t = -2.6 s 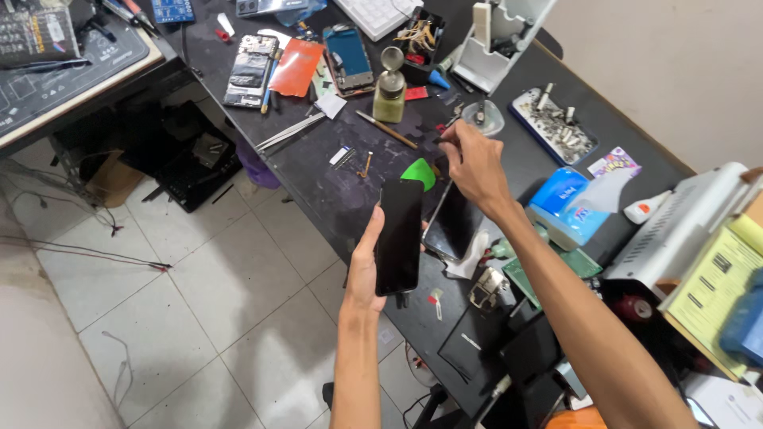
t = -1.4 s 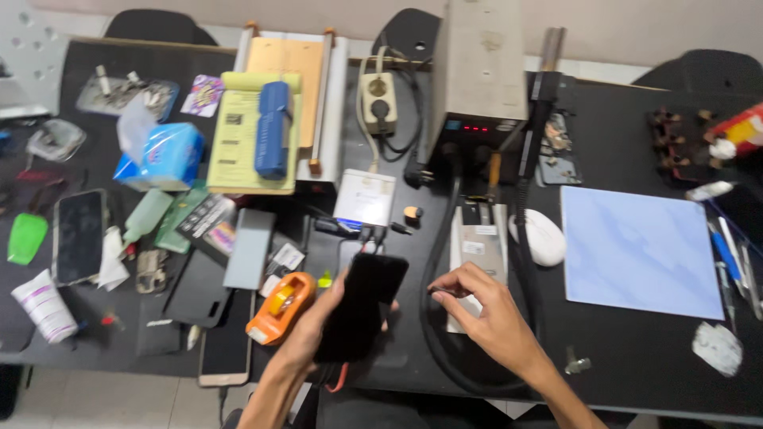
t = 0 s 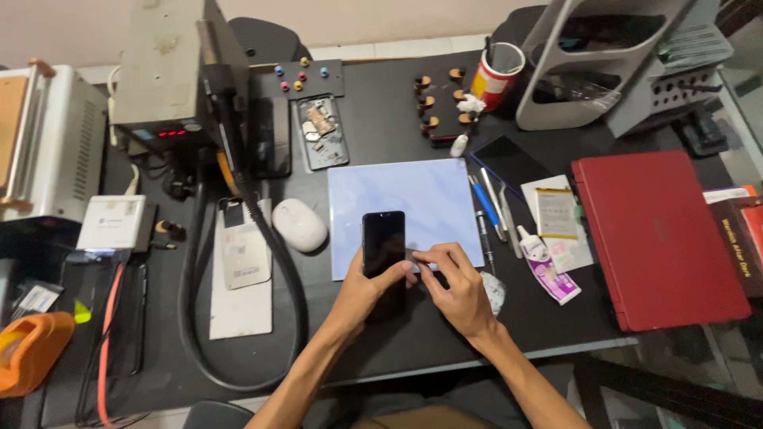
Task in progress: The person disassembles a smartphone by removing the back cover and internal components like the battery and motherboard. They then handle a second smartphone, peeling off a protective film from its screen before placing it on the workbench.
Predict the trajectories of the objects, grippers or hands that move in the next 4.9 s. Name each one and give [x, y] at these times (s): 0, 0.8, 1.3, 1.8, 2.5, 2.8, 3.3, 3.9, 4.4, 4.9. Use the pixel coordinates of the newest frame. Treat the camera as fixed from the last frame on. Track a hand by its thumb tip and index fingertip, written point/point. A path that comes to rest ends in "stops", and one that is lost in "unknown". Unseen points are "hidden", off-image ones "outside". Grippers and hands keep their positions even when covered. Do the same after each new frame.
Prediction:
black smartphone: [384, 256] [402, 249] [396, 248] [393, 247] [400, 252] [405, 237] [406, 233] [407, 237] [407, 227] [403, 220]
small metal razor blade: [412, 259] [427, 261] [426, 258] [422, 255] [447, 231] [446, 208] [442, 203] [438, 205] stops
left hand: [408, 264]/[402, 254] [420, 262]/[418, 250] [417, 261]/[414, 251] [413, 258]/[411, 250] [409, 248]/[407, 224] [413, 216]/[413, 186] [381, 189]/[430, 192] [379, 196]/[431, 198] [391, 201]/[428, 197] [420, 215]/[427, 193]
right hand: [422, 271]/[420, 256] [436, 264]/[433, 257] [451, 250]/[450, 240] [434, 275]/[423, 248] [443, 241]/[443, 233] [445, 213]/[443, 208] [443, 210]/[445, 201] [437, 214]/[440, 206] stops

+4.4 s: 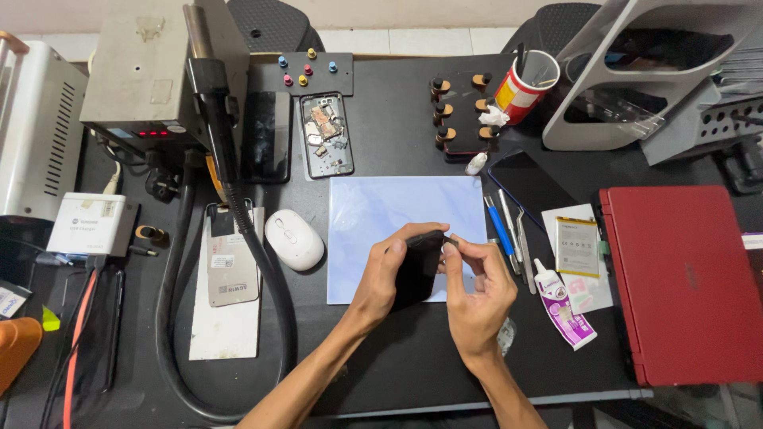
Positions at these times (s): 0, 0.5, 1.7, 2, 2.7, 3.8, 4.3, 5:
black smartphone: [416, 267] [413, 257] [394, 289] [394, 286] [390, 281] [391, 285] [394, 289] [394, 292]
small metal razor blade: [451, 241] [450, 242] [428, 282] [427, 285] [423, 297] [424, 268] [427, 269] [428, 276]
left hand: [400, 239]/[443, 231] [432, 253]/[442, 228] [413, 289]/[422, 274] [413, 284]/[422, 269] [406, 276]/[417, 258] [408, 280]/[416, 263] [409, 281]/[419, 264] [409, 287]/[420, 270]
right hand: [447, 250]/[451, 246] [448, 253]/[452, 246] [431, 288]/[436, 283] [429, 292]/[433, 286] [429, 306]/[433, 303] [425, 277]/[429, 268] [426, 279]/[430, 271] [426, 284]/[429, 278]

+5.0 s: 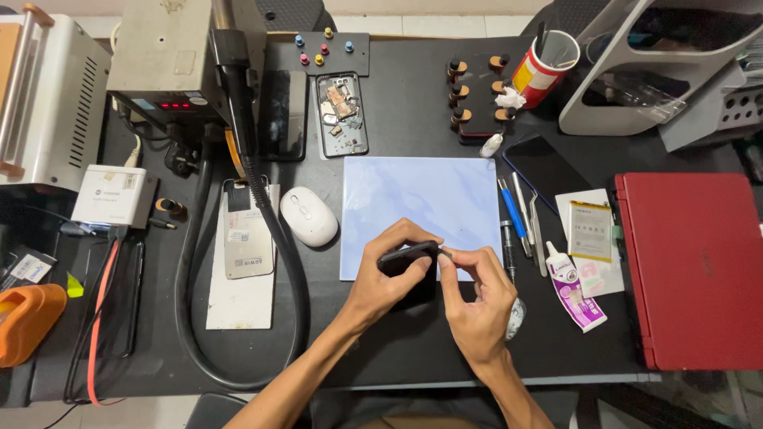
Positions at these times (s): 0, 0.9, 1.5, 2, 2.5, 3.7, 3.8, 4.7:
black smartphone: [409, 267] [413, 278] [425, 301] [429, 317] [428, 324] [438, 316] [441, 314] [431, 304]
small metal razor blade: [444, 251] [449, 262] [461, 281] [462, 290] [461, 294] [469, 260] [469, 255] [482, 270]
left hand: [424, 262]/[436, 246] [424, 254]/[439, 253] [409, 245]/[450, 273] [419, 251]/[457, 277] [419, 253]/[457, 279] [419, 231]/[469, 252] [417, 230]/[471, 246] [437, 239]/[473, 255]
right hand: [441, 260]/[445, 254] [448, 270]/[453, 265] [462, 290]/[467, 285] [462, 302]/[462, 297] [463, 306]/[460, 304] [468, 269]/[466, 269] [468, 264]/[467, 266] [477, 279]/[483, 269]

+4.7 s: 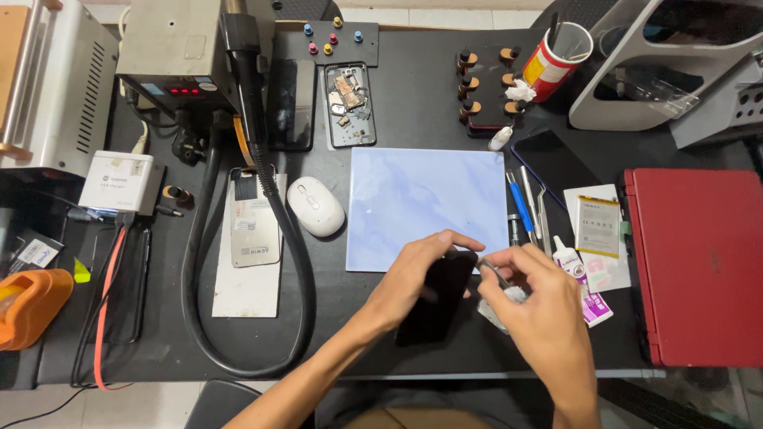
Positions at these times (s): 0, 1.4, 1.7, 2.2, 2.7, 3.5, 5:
black smartphone: [438, 298] [427, 274] [425, 287] [429, 295] [428, 286] [429, 282] [421, 288]
small metal razor blade: [489, 266] [468, 251] [465, 249] [470, 249] [472, 250] [471, 252] [494, 252]
left hand: [446, 233]/[480, 250] [421, 228]/[458, 240] [400, 209]/[455, 239] [403, 207]/[458, 243] [402, 210]/[458, 243] [410, 219]/[461, 248] [386, 194]/[442, 234]
right hand: [484, 274]/[490, 264] [471, 261]/[474, 248] [467, 259]/[470, 247] [471, 259]/[472, 246] [472, 260]/[474, 246] [471, 261]/[474, 251] [498, 253]/[498, 246]

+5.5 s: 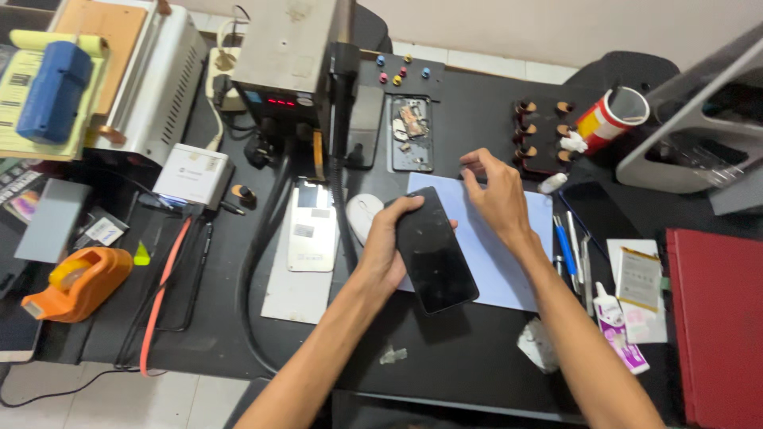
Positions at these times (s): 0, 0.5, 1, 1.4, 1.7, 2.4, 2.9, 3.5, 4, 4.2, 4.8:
black smartphone: [434, 250] [406, 225] [425, 142] [411, 130] [410, 133] [401, 131] stops
small metal razor blade: [472, 170] [456, 161] stops
yellow-edged phone battery: [639, 279] [639, 279] [639, 279] [639, 279] [639, 279] [639, 279] [643, 262] [762, 290] outside outside [651, 267]
white paper slip: [638, 294] [638, 294] [638, 294] [638, 294] [638, 294] [638, 294] [645, 300] [700, 293] [643, 218] [668, 212] [668, 212]
left hand: [418, 197]/[433, 204] [389, 177]/[395, 178] [391, 177]/[364, 152] [394, 181]/[377, 153] [400, 186]/[385, 154] [431, 208]/[437, 192] [570, 304]/[578, 296] [716, 299]/[707, 278] [645, 234]/[633, 220] [688, 221]/[678, 221] [497, 223]/[503, 217]
right hand: [466, 171]/[467, 160] [432, 225]/[419, 217] [443, 154]/[435, 144] [429, 138]/[423, 126] [426, 139]/[437, 118] [578, 250]/[589, 234] [654, 282]/[670, 262] outside outside outside [670, 274]/[662, 253]

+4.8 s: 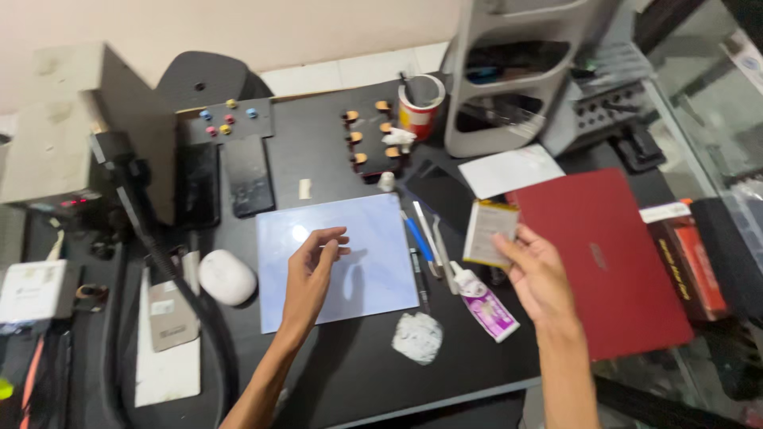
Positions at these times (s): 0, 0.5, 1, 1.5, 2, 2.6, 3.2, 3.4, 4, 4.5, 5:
yellow-edged phone battery: [491, 234] [325, 216] [256, 171] [238, 178] stops
white computer mouse: [227, 278] [227, 278] [227, 278] [227, 278] [235, 279] [212, 262] stops
purple and white glue tube: [484, 303] [484, 303] [484, 303] [484, 303] [484, 303] [484, 303] [484, 303] [472, 296] [385, 328] [490, 173] [488, 173]
left hand: [334, 241]/[345, 231] [301, 257]/[307, 250] [270, 250]/[283, 243] [266, 255]/[273, 246] [100, 242]/[111, 228] [59, 232]/[78, 223] [328, 285]/[337, 274] [367, 317]/[376, 304] [385, 329]/[390, 301] [351, 291]/[360, 273] [352, 291]/[365, 284]
right hand: [500, 237]/[495, 218] [327, 207]/[308, 207] [253, 178]/[255, 163] [243, 181]/[250, 162] [210, 307]/[203, 260] [182, 284]/[193, 243] [413, 297]/[431, 268] [452, 303]/[471, 267] [385, 323]/[390, 294] [496, 170]/[500, 163] [428, 260]/[439, 243]

